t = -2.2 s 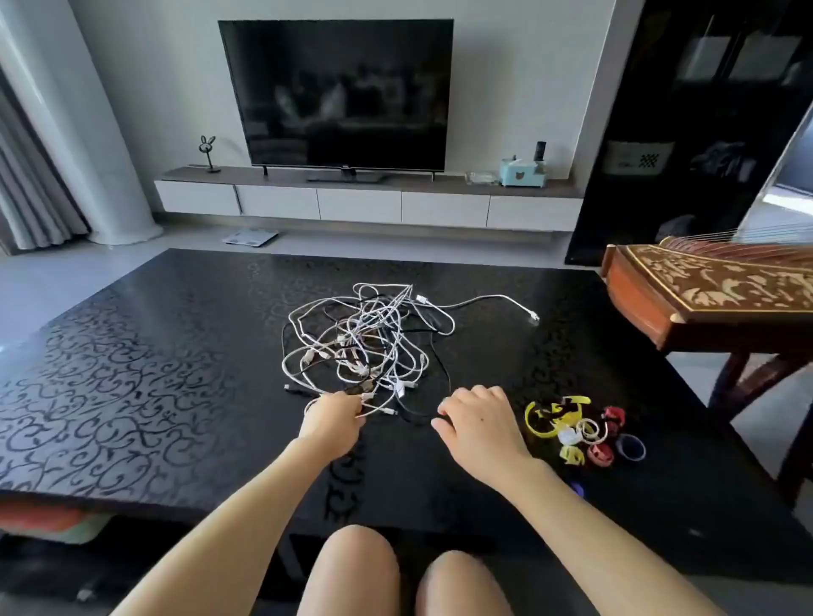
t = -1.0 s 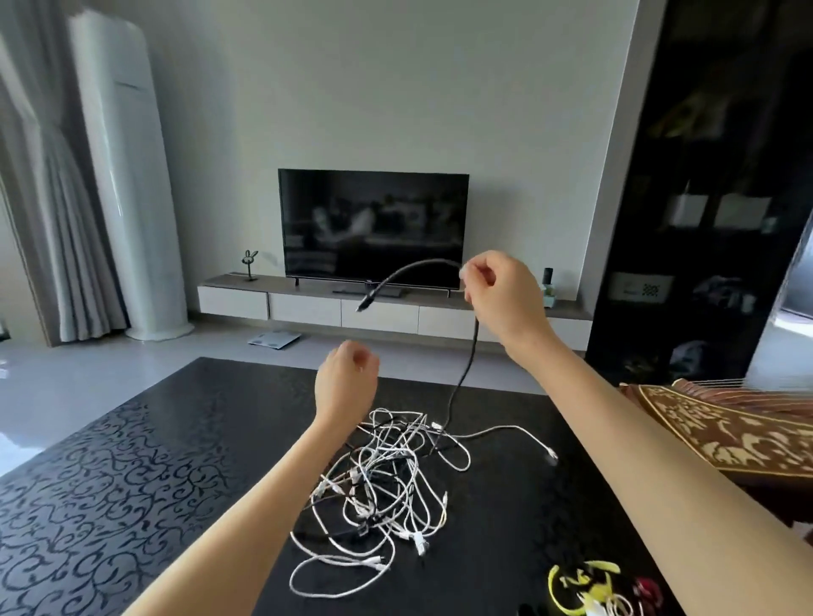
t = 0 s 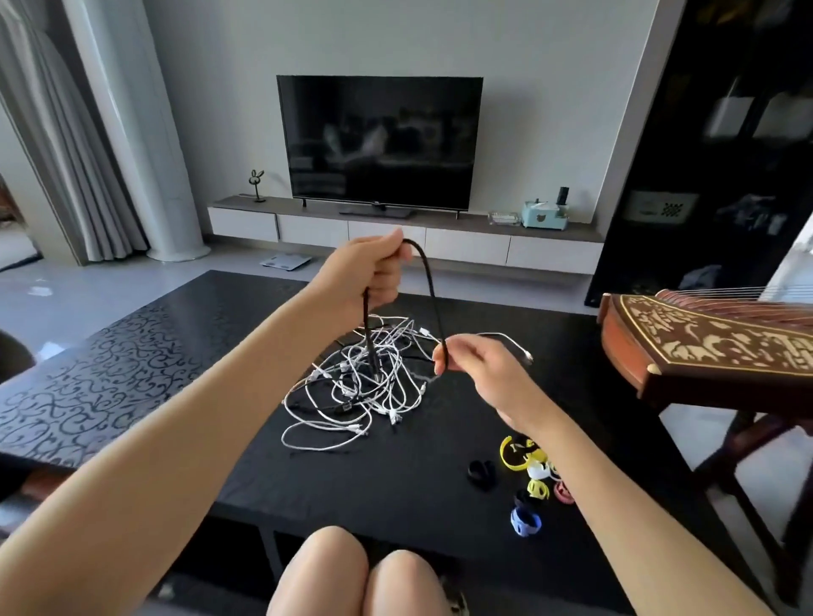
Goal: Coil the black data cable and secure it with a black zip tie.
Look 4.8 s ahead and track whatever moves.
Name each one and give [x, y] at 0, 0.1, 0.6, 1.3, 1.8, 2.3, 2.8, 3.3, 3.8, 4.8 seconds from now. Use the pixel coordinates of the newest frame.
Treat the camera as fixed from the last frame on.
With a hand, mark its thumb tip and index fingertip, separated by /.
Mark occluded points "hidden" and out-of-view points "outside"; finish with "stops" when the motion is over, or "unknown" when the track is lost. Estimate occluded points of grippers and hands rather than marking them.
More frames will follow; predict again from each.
black data cable: [422, 264] [421, 274] [339, 140] [353, 310] [271, 278] [316, 284] [311, 289] [284, 277] [319, 285] [275, 265]
left hand: [403, 232]/[410, 259] [392, 242]/[404, 267] [344, 222]/[361, 259] [361, 276]/[373, 315] [298, 232]/[298, 263] [351, 297]/[351, 301] [328, 295]/[331, 292] [295, 270]/[300, 313] [324, 272]/[344, 294] [273, 235]/[282, 242]
right hand: [447, 339]/[432, 361] [443, 357]/[432, 378] [374, 118]/[342, 137] [362, 324]/[369, 341] [388, 362]/[381, 378] [328, 234]/[341, 246] [367, 284]/[375, 291] [370, 217]/[360, 249] [341, 280]/[342, 299] [361, 372]/[358, 409]

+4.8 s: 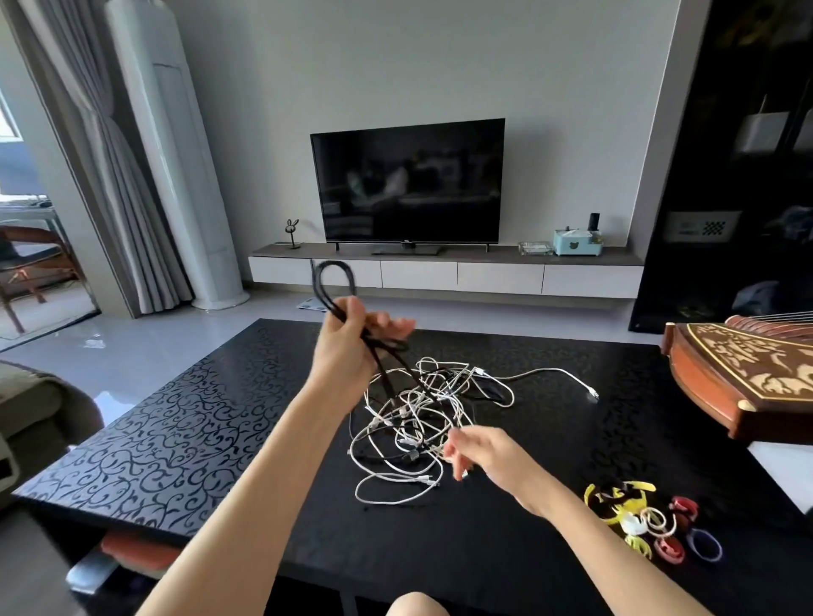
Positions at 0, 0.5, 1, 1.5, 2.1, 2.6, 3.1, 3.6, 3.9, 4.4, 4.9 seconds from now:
black data cable: [361, 324] [308, 320] [328, 326] [354, 340] [365, 356] [409, 375] [416, 400] [416, 400] [414, 403] [423, 390] [338, 303]
left hand: [360, 296]/[369, 303] [313, 302]/[316, 312] [334, 305]/[324, 311] [350, 313]/[357, 341] [373, 326]/[369, 346] [417, 325]/[425, 382] [427, 392]/[433, 406] [434, 393]/[422, 413] [422, 383]/[431, 404] [429, 363]/[434, 382] [338, 256]/[333, 290]
right hand: [447, 427]/[446, 465] [453, 308]/[438, 323] [426, 345]/[429, 356] [397, 349]/[419, 398] [405, 418]/[402, 421] [453, 328]/[456, 349] [450, 328]/[446, 337] [447, 332]/[470, 353] [443, 348]/[443, 371] [445, 337]/[440, 356] [476, 429]/[473, 448]

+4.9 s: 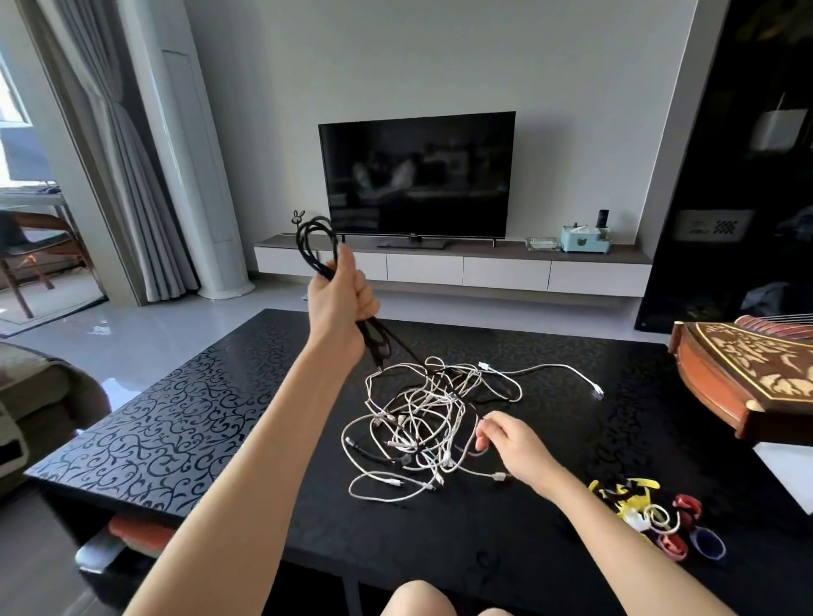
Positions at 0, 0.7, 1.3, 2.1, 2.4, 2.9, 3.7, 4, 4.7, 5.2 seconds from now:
black data cable: [348, 292] [339, 306] [401, 383] [396, 385] [399, 392] [412, 378] [376, 301] [313, 270] [355, 339] [404, 384]
left hand: [349, 245]/[345, 279] [359, 285]/[350, 299] [436, 387]/[426, 376] [432, 360]/[416, 374] [427, 356]/[413, 380] [422, 352]/[440, 368] [368, 259]/[370, 289] [305, 237]/[310, 261] [371, 291]/[363, 325] [443, 367]/[423, 371]
right hand: [483, 421]/[479, 440] [440, 242]/[429, 263] [419, 313]/[422, 332] [442, 343]/[436, 347] [464, 333]/[465, 338] [451, 321]/[445, 335] [446, 413]/[448, 443] [492, 350]/[488, 375] [409, 300]/[408, 318] [410, 291]/[403, 310]

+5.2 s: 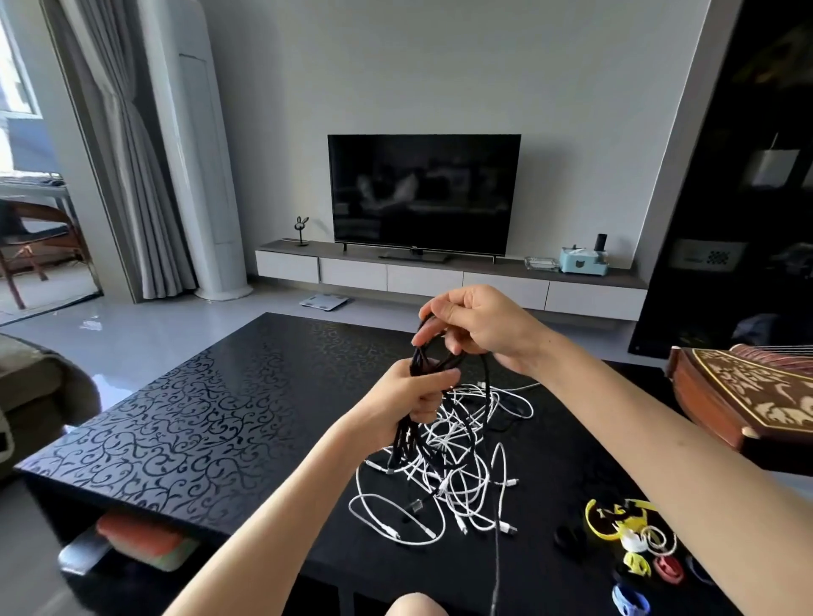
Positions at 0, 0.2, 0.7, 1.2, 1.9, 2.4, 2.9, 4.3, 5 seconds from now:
black data cable: [418, 394] [419, 399] [400, 403] [419, 409] [401, 354] [432, 421] [459, 459] [543, 600] [492, 525]
left hand: [456, 378]/[437, 382] [443, 379]/[436, 396] [425, 374]/[409, 390] [429, 376]/[436, 401] [403, 305]/[400, 338] [471, 374]/[443, 415] [465, 479]/[474, 456] [578, 613]/[555, 581] [506, 493]/[504, 509]
right hand: [429, 303]/[421, 321] [435, 315]/[436, 313] [477, 362]/[479, 373] [443, 369]/[441, 383] [423, 457]/[409, 471] [473, 435]/[472, 429] [490, 433]/[493, 384] [558, 597]/outside [578, 511]/[579, 545]

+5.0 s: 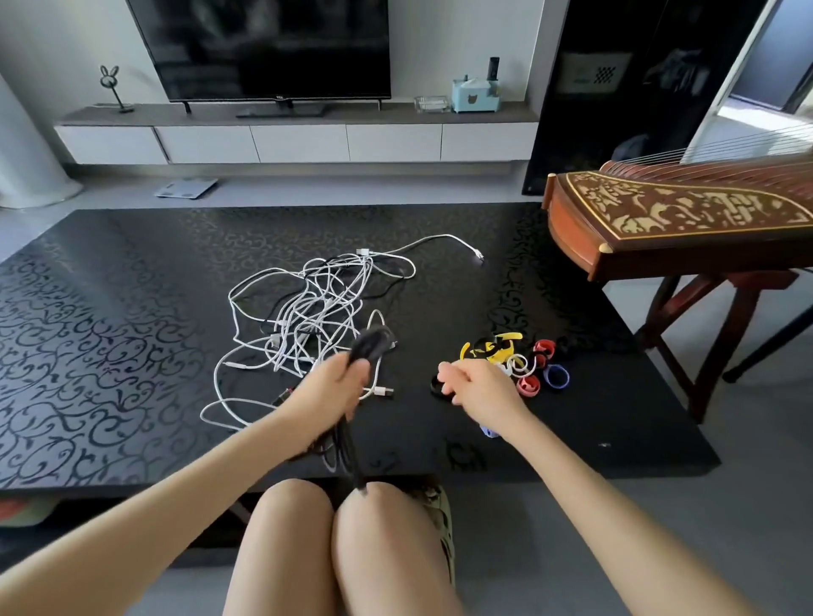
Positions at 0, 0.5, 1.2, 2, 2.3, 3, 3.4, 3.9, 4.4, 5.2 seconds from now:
black data cable: [349, 400] [323, 384] [314, 397] [325, 377] [341, 387] [356, 440] [360, 443] [361, 447] [367, 465] [371, 480]
black strap tie: [440, 385] [397, 369] [349, 342] [349, 368] [377, 383] [403, 385] [405, 389] [407, 402] [416, 430] [420, 431]
left hand: [365, 364]/[360, 382] [336, 338]/[339, 354] [334, 334]/[340, 381] [319, 320]/[311, 357] [347, 336]/[325, 371] [394, 408]/[366, 427] [399, 408]/[369, 427] [402, 415]/[376, 423] [405, 433]/[388, 428] [405, 445]/[368, 469]
right hand: [441, 361]/[445, 392] [402, 362]/[398, 366] [354, 353]/[352, 358] [386, 402]/[379, 398] [404, 384]/[397, 392] [403, 364]/[408, 371] [398, 371]/[408, 381] [402, 404]/[398, 395] [408, 437]/[408, 447] [411, 405]/[431, 412]

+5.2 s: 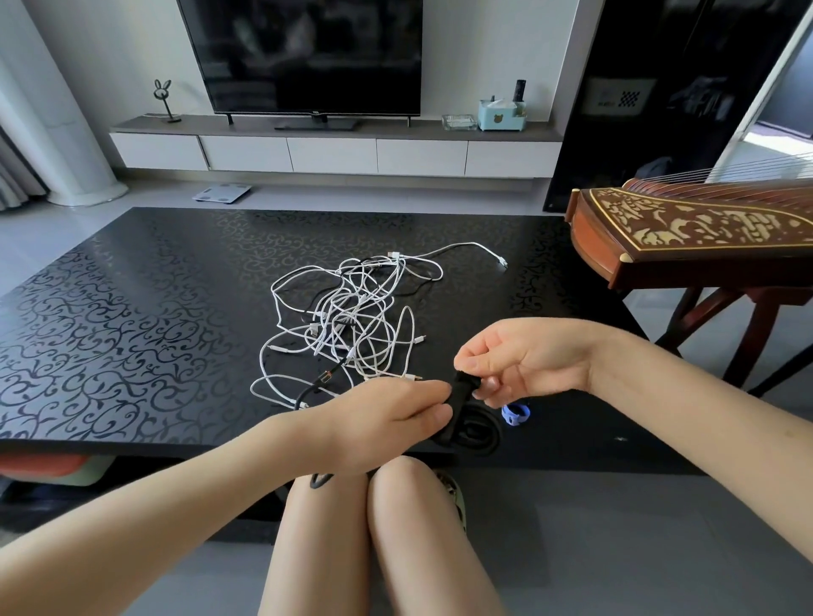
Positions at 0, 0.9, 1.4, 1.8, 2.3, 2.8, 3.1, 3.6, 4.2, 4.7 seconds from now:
black data cable: [419, 429] [413, 443] [419, 441] [412, 427] [395, 473] [416, 428] [427, 404] [467, 359] [463, 339] [457, 331]
black strap tie: [459, 398] [451, 406] [466, 388] [462, 376] [453, 375] [457, 332] [460, 301] [488, 311] [462, 303] [452, 289]
left hand: [448, 405]/[418, 419] [445, 403]/[418, 425] [452, 412]/[417, 434] [457, 378]/[439, 417] [472, 425]/[459, 441] [468, 362]/[456, 361] [466, 354]/[461, 339] [470, 310]/[456, 325] [450, 295]/[466, 303] [456, 286]/[458, 292]
right hand: [453, 373]/[472, 376] [441, 390]/[446, 402] [471, 343]/[473, 363] [450, 338]/[453, 337] [433, 347]/[456, 357] [444, 319]/[464, 330] [450, 302]/[468, 318] [489, 298]/[486, 306] [482, 278]/[484, 296] [474, 265]/[475, 282]

